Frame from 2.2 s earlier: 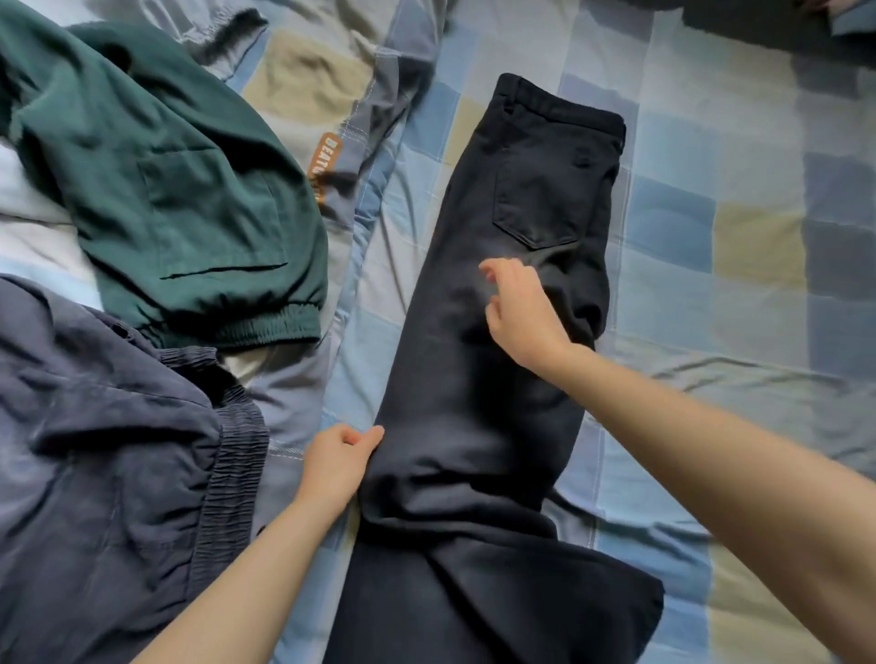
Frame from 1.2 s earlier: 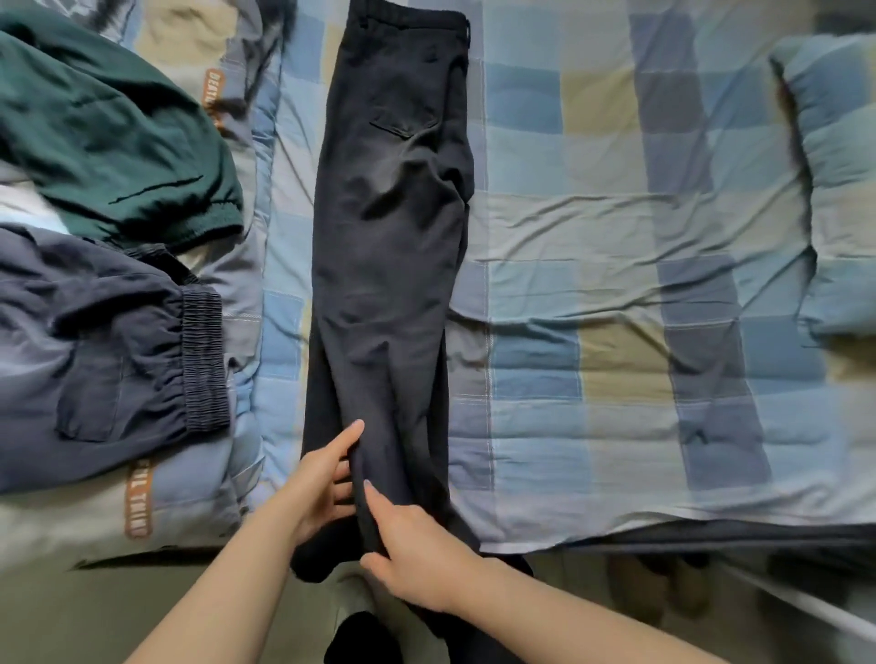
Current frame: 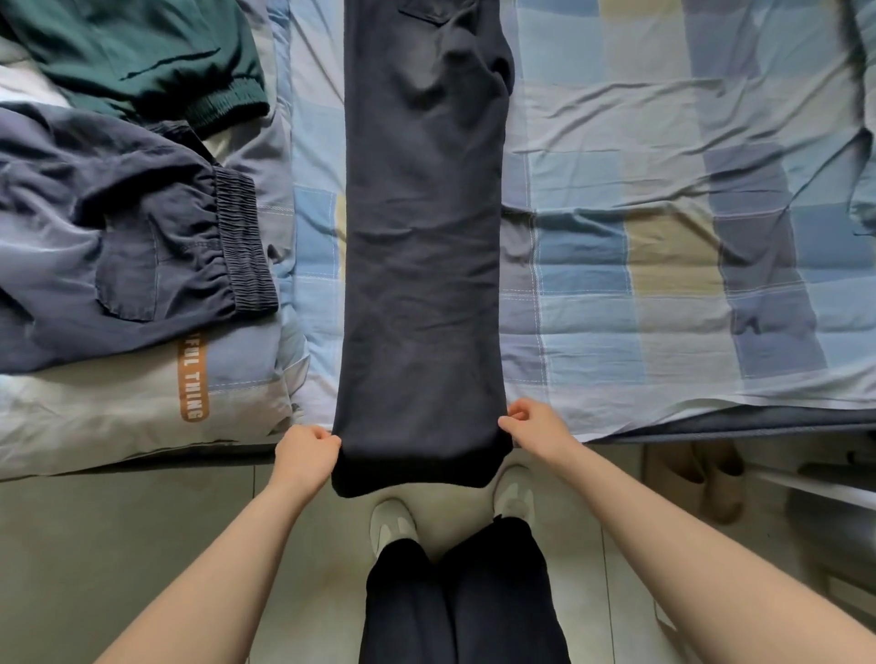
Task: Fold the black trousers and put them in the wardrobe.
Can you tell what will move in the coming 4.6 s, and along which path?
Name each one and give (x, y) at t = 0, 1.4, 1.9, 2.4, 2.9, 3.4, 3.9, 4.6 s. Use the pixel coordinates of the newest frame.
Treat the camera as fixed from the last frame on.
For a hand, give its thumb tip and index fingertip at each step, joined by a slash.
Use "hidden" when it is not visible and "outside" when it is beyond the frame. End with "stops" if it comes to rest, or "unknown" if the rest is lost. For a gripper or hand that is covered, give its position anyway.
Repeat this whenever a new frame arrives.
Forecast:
black trousers: (424, 192) (434, 193) (434, 177) (433, 195) (440, 198) (448, 159) (444, 171) (427, 182)
left hand: (330, 439)/(322, 453) (441, 143)/(409, 102) (447, 139)/(410, 99) (447, 139)/(410, 96) (447, 145)/(409, 99) (445, 153)/(409, 107) (442, 150)/(407, 100) (364, 279)/(344, 246)
right hand: (502, 421)/(504, 420) (489, 59)/(488, 63) (518, 77)/(509, 97) (547, 77)/(547, 83) (480, 10)/(492, 23) outside outside (490, 225)/(498, 225)

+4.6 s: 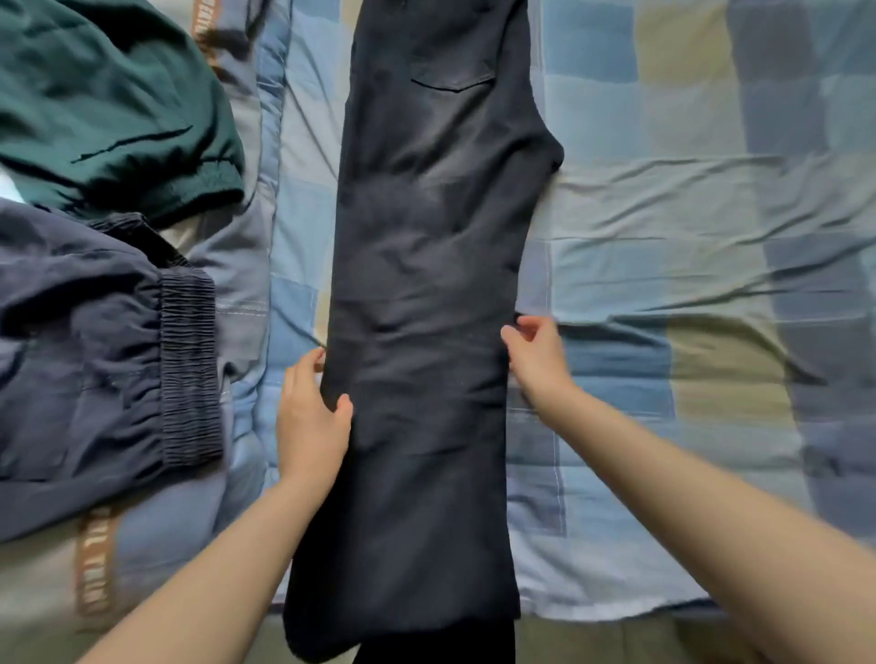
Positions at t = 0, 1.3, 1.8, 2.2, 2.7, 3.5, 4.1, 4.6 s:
black trousers: (427, 281) (421, 358) (426, 357) (437, 324) (438, 229) (432, 231) (453, 331) (486, 386)
left hand: (344, 398)/(322, 356) outside outside outside (351, 436)/(331, 412) (308, 489)/(343, 403) outside/(376, 596) outside
right hand: (502, 331)/(511, 328) outside outside outside/(544, 656) (556, 423)/(543, 430) (491, 455)/(516, 431) outside/(561, 568) outside/(632, 616)

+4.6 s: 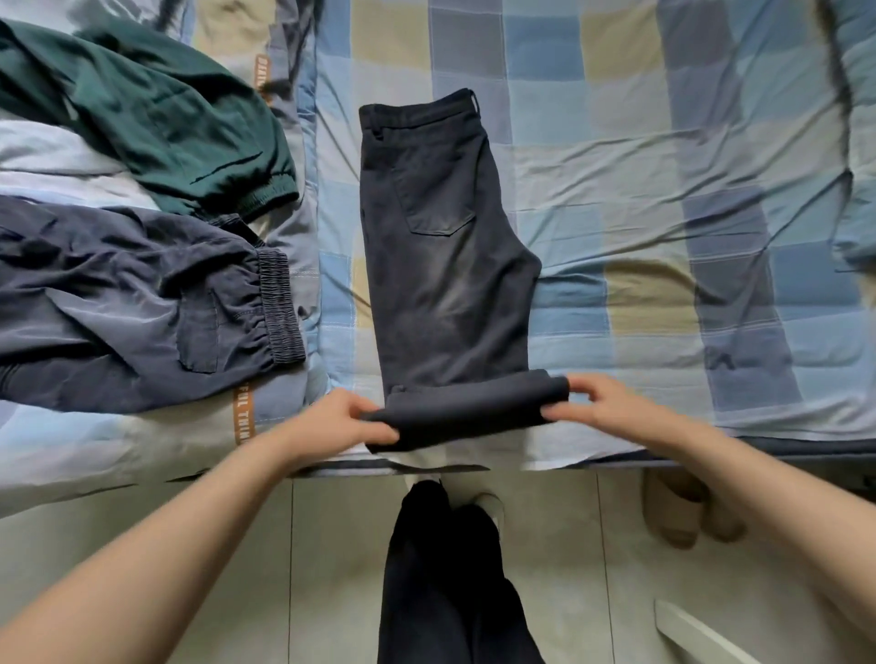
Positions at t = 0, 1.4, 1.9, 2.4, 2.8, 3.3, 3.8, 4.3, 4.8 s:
black trousers: (449, 288) (449, 243) (445, 237) (433, 230) (440, 234) (434, 240) (454, 294) (437, 241) (437, 246)
left hand: (395, 441)/(396, 442) (445, 259)/(434, 230) (478, 297)/(485, 291) (464, 268)/(469, 258) (431, 239)/(433, 209) (371, 280)/(407, 280) (404, 326)/(423, 318) (395, 283)/(389, 275) (385, 250)/(370, 261)
right hand: (540, 415)/(528, 396) (540, 258)/(548, 255) (514, 260)/(522, 258) (467, 215)/(463, 268) (523, 233)/(513, 224) (501, 245)/(470, 252) (512, 302)/(489, 298) (506, 244)/(511, 256) (483, 219)/(514, 218)

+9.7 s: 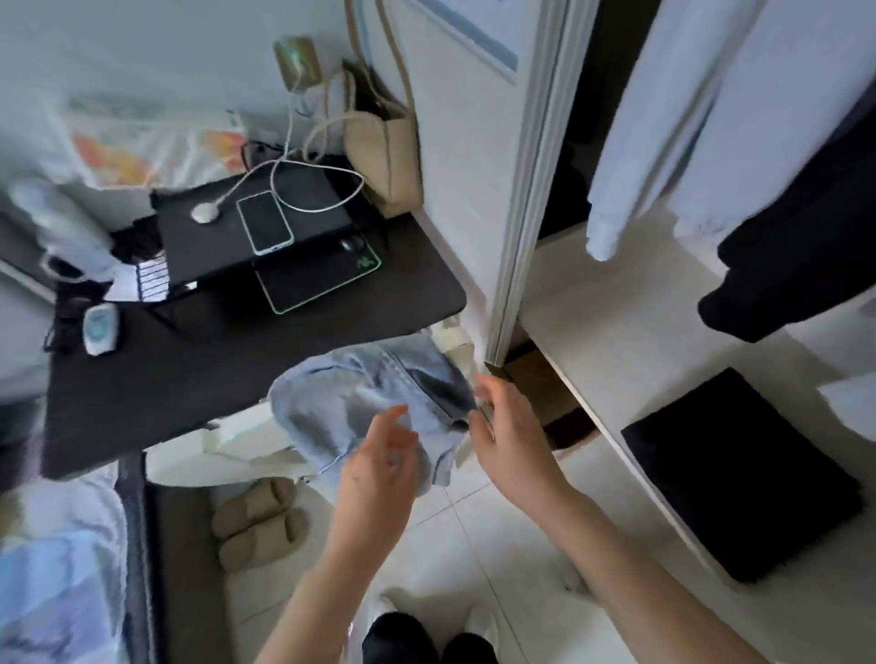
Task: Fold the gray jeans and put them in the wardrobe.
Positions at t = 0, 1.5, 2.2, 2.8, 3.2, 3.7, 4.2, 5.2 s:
gray jeans: (370, 404) (252, 440) hidden hidden hidden hidden hidden hidden
left hand: (405, 449)/(414, 411) (137, 373)/(176, 391) unknown
right hand: (470, 412)/(472, 377) (288, 431)/(277, 418) unknown

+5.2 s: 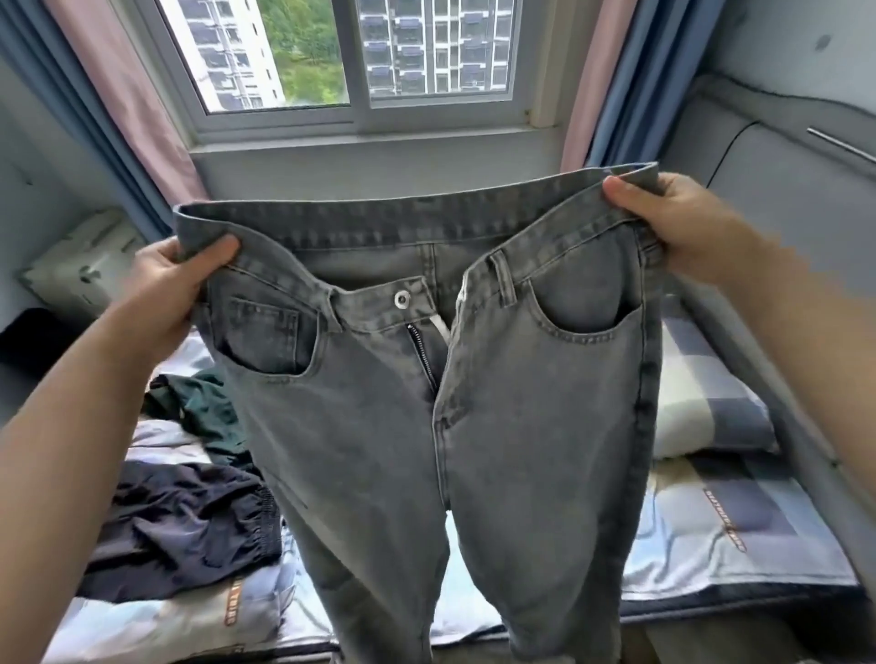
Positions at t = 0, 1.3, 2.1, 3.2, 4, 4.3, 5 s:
gray jeans: (445, 452) (428, 453) (425, 466) (418, 447) (425, 469) (420, 474) (419, 478)
left hand: (233, 243)/(240, 246) (382, 390)/(363, 376) (345, 487)/(346, 497) (336, 491)/(331, 503) (337, 584)/(342, 577) (318, 583)/(311, 585) (320, 662)/outside
right hand: (603, 182)/(591, 196) (475, 371)/(482, 362) (426, 471)/(427, 467) (359, 390)/(348, 387) (410, 565)/(419, 557) (403, 591)/(406, 592) (415, 633)/(414, 638)

